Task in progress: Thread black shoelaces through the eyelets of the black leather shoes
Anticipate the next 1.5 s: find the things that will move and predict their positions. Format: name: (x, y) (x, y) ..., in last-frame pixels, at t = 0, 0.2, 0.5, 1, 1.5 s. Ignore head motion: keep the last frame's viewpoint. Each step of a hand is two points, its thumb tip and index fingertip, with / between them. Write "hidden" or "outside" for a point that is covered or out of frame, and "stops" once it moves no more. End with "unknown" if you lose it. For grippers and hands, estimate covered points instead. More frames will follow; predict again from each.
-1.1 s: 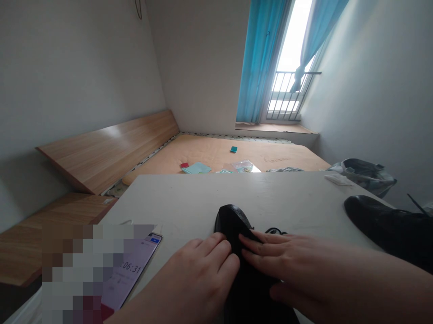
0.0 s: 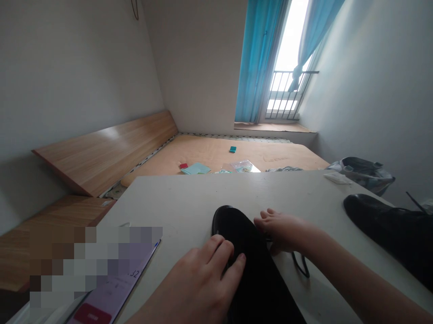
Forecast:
black leather shoe: (231, 248) (231, 247) (231, 248) (231, 248) (243, 271)
black insole: (257, 265) (256, 266) (256, 267) (255, 265) (258, 276)
black shoelace: (299, 261) (295, 259) (256, 205) (273, 180) (223, 255)
left hand: (230, 292)/(244, 257) (231, 287)/(244, 257) (233, 283)/(239, 261) (229, 290)/(241, 262) (234, 294)/(244, 261)
right hand: (276, 256)/(258, 235) (258, 241)/(257, 235) (249, 205)/(249, 209) (292, 158)/(276, 164) (254, 255)/(237, 253)

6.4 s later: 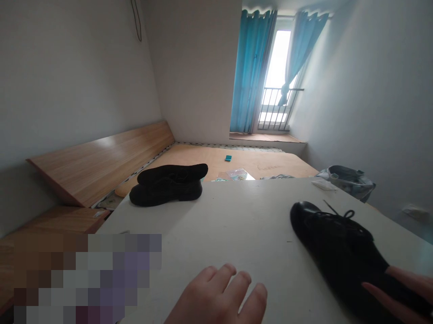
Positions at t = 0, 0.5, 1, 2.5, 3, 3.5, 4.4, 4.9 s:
black leather shoe: hidden (252, 269) (245, 262) (248, 260) (250, 258) (245, 257) (255, 263) (251, 257)
black shoelace: hidden (251, 239) (247, 247) (252, 248) (264, 238) (259, 253) (239, 250) (249, 235)
left hand: (245, 295)/(259, 288) (245, 294)/(243, 246) (240, 283)/(247, 266) (227, 276)/(242, 265) (239, 299)/(243, 293) (238, 278)/(236, 278) (243, 260)/(238, 272) (237, 241)/(232, 260)

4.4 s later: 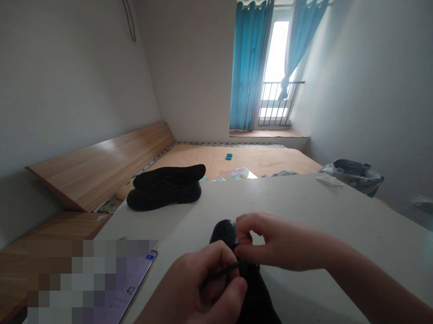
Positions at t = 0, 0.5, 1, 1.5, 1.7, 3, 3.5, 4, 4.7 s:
black leather shoe: (252, 281) (246, 276) (247, 281) (247, 284) (247, 286) (246, 275) (246, 275) (237, 275) (244, 272)
black shoelace: (235, 264) (245, 247) (204, 297) (236, 258) (236, 255) (267, 226) (247, 220) (228, 235) (234, 297)
left hand: (238, 278)/(233, 292) (230, 258)/(225, 279) unknown
right hand: (240, 255)/(250, 254) (254, 204)/(269, 215) (211, 291)/(211, 299) (243, 259)/(247, 262) (247, 260)/(249, 262) (285, 214)/(294, 236) (257, 225)/(259, 233) (242, 252)/(251, 261) outside

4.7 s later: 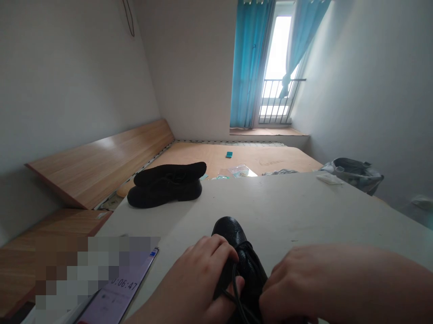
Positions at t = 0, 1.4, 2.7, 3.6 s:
black leather shoe: (246, 268) (242, 271) (237, 273) (246, 272)
black shoelace: (237, 293) (244, 193) (208, 217) (256, 229)
left hand: (232, 280)/(239, 268) (215, 248)/(235, 233) (190, 211)/(195, 230) (226, 269)/(239, 263)
right hand: outside (252, 202)/(254, 213) (259, 211)/(269, 216) (255, 214)/(266, 222)

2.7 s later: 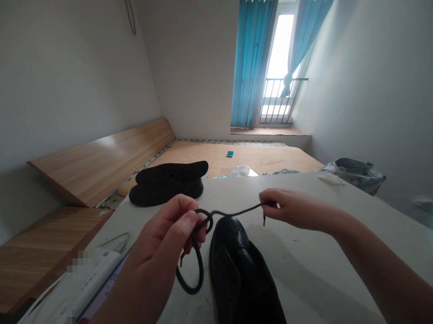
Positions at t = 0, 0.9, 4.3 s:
black shoelace: (211, 216) (259, 229) (266, 234)
left hand: (194, 209)/(199, 228) (230, 268)/(244, 262) (253, 320)/(244, 292)
right hand: (262, 210)/(272, 216) (259, 214)/(269, 221) (298, 238)/(292, 228)

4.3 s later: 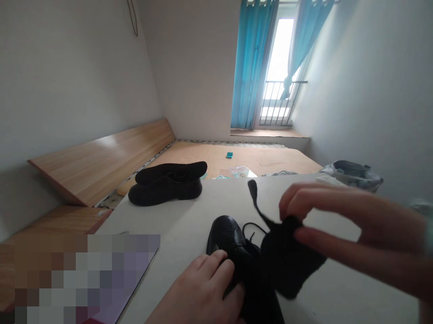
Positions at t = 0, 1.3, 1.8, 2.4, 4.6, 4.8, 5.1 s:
black leather shoe: (244, 270) (231, 275) (227, 265) (227, 265) (217, 248) stops
black insole: (288, 250) (240, 257) (243, 261) (243, 259) (251, 269) stops
black shoelace: (252, 229) (252, 229) (252, 229) (252, 229) hidden (280, 260) (263, 226)
left hand: (248, 316)/(240, 289) (230, 320)/(228, 298) (227, 314)/(230, 293) (229, 308)/(230, 291) (234, 301)/(240, 282) (230, 304)/(240, 282) outside/(241, 281)
right hand: (290, 234)/(285, 225) (269, 317)/outside outside outside unknown

